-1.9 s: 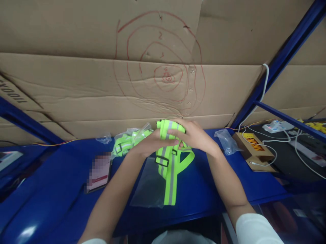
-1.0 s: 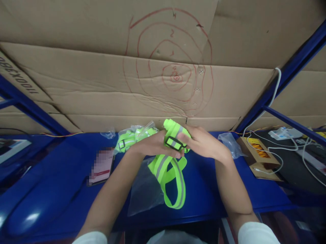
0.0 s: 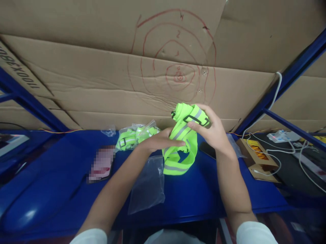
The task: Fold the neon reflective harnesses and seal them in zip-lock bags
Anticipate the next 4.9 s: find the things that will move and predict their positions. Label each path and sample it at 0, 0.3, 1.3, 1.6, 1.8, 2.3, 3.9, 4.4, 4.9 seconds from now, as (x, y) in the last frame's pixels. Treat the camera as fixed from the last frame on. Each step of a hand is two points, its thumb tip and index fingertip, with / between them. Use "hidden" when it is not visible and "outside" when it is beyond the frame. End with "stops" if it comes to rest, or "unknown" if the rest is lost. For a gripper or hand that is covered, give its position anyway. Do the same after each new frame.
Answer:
neon reflective harness: (184, 130) (191, 122) (217, 108) (212, 111) (190, 125) (187, 129) (184, 132) (172, 125) (179, 131)
left hand: (187, 144)/(189, 134) (182, 140)/(183, 131) (170, 125)/(169, 120) (178, 146)/(174, 135) (189, 148)/(186, 125) (186, 146)/(186, 142) (187, 147)/(179, 111) (182, 134)/(172, 113) (174, 133)/(174, 126)
right hand: (186, 124)/(190, 108) (194, 118)/(200, 99) (227, 103)/(244, 88) (220, 106)/(230, 91) (192, 130)/(195, 108) (191, 118)/(189, 112) (186, 114)/(176, 120) (184, 115)/(179, 117) (175, 137)/(179, 121)

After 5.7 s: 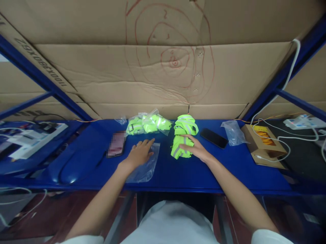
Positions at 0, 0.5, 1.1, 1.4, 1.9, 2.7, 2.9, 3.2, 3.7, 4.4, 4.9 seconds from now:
neon reflective harness: (181, 146) (181, 173) (178, 157) (180, 154) (186, 138) (185, 150) (184, 147) (187, 155) (183, 152) (181, 153) (177, 150)
clear zip-lock bag: (144, 165) (159, 155) (163, 163) (166, 145) (161, 140) (155, 149) (154, 151) (154, 154) (154, 154) (156, 157) (153, 156)
left hand: (153, 150)/(157, 141) (166, 157)/(169, 159) (174, 166)/(169, 131) (172, 157)/(171, 130) (177, 150)/(174, 127) (180, 162)/(180, 139) (180, 162)/(179, 139) (181, 169)/(180, 144) (182, 170)/(180, 140) (177, 168)/(179, 136) (172, 151)/(173, 143)
right hand: (180, 146)/(180, 137) (181, 177)/(169, 157) (178, 162)/(171, 149) (181, 159)/(175, 141) (185, 139)/(190, 130) (183, 149)/(183, 143) (183, 146)/(185, 139) (182, 148)/(186, 152) (180, 144)/(180, 142) (178, 154)/(179, 149) (177, 156)/(176, 146)

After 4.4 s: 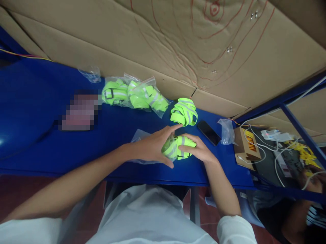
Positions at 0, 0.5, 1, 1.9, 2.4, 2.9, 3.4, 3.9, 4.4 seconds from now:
neon reflective harness: (179, 147) (175, 142) (180, 135) (171, 140) (175, 144) (176, 157) (174, 159) (182, 149) (181, 152)
clear zip-lock bag: (148, 147) (143, 144) (149, 127) (145, 126) (147, 131) (157, 166) (158, 165) (166, 158) (171, 158)
left hand: (172, 164)/(182, 127) (169, 143)/(170, 131) (167, 145)/(187, 133) (166, 151)/(173, 127) (171, 166)/(178, 136) (179, 173)/(176, 167) (180, 155)/(172, 161) (178, 154)/(182, 142) (173, 169)/(180, 148)
right hand: (178, 148)/(176, 141) (174, 149)/(175, 137) (182, 142)/(175, 135) (171, 152)/(167, 145) (173, 147)/(174, 139) (172, 150)/(175, 146) (178, 160)/(175, 147) (184, 141)/(184, 137) (184, 140)/(185, 136)

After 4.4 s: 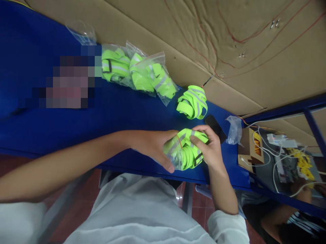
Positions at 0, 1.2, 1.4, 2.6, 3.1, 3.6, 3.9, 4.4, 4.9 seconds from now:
neon reflective harness: (185, 149) (183, 157) (182, 159) (184, 145) (182, 146) (181, 146) (179, 147) (179, 154) (179, 158)
clear zip-lock bag: (174, 154) (163, 160) (163, 161) (174, 147) (173, 148) (173, 150) (157, 155) (157, 160) (158, 167)
left hand: (176, 169)/(185, 143) (188, 143)/(182, 149) (188, 144)/(170, 151) (175, 159)/(194, 125) (181, 162)/(188, 126) (183, 163)/(185, 124) (184, 157)/(185, 127) (186, 157)/(189, 135) (193, 154)/(191, 140)
right hand: (190, 136)/(193, 132) (188, 146)/(188, 141) (186, 147)/(186, 143) (187, 138)/(186, 132) (181, 140)/(180, 140) (185, 139)/(186, 138) (181, 148)/(178, 134) (179, 146)/(178, 144) (178, 148)/(176, 140)

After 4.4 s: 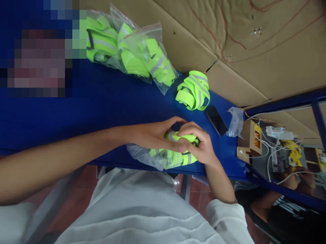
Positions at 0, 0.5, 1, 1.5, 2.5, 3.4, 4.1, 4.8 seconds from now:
neon reflective harness: (178, 149) (179, 154) (175, 149) (177, 145) (174, 145) (181, 130) (178, 132) (170, 138)
clear zip-lock bag: (154, 156) (155, 163) (154, 160) (161, 154) (161, 154) (175, 150) (171, 144) (163, 146)
left hand: (186, 153)/(189, 129) (193, 150)/(191, 133) (187, 155)/(190, 130) (189, 143)/(193, 130) (193, 132)/(193, 124) (186, 124)/(188, 111) (183, 112)/(181, 115) (183, 110)/(182, 120)
right hand: (179, 141)/(177, 138) (178, 143)/(175, 134) (185, 126)/(182, 131) (187, 135)/(179, 130) (184, 146)/(183, 128) (191, 129)/(192, 108) (186, 124)/(187, 110) (191, 124)/(185, 118)

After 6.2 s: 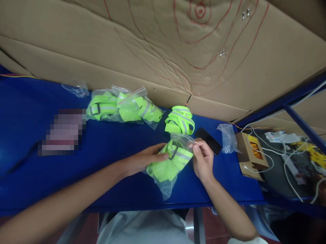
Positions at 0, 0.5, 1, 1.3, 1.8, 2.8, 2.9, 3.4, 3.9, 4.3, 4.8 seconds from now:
neon reflective harness: (169, 161) (166, 161) (161, 162) (159, 162) (159, 159) (155, 165) (155, 166) (159, 162) (153, 163) (158, 166) (157, 169)
clear zip-lock bag: (169, 165) (165, 163) (160, 162) (158, 161) (158, 157) (155, 162) (155, 163) (159, 159) (153, 162) (157, 164) (156, 167)
left hand: (170, 156)/(174, 147) (170, 156)/(174, 145) (166, 141)/(168, 141) (164, 140)/(161, 141) (160, 133)/(160, 136) (166, 144)/(159, 143) (166, 144)/(160, 143) (161, 134)/(162, 136) (160, 133)/(158, 135) (165, 140)/(166, 140) (166, 141)/(168, 144)
right hand: (193, 144)/(190, 146) (182, 147)/(179, 141) (182, 144)/(180, 140) (181, 145)/(180, 138) (181, 145)/(182, 148) (175, 147)/(172, 149) (175, 147)/(173, 149) (181, 142)/(179, 145) (177, 143)/(175, 145) (180, 144)/(181, 146) (177, 148)/(176, 144)

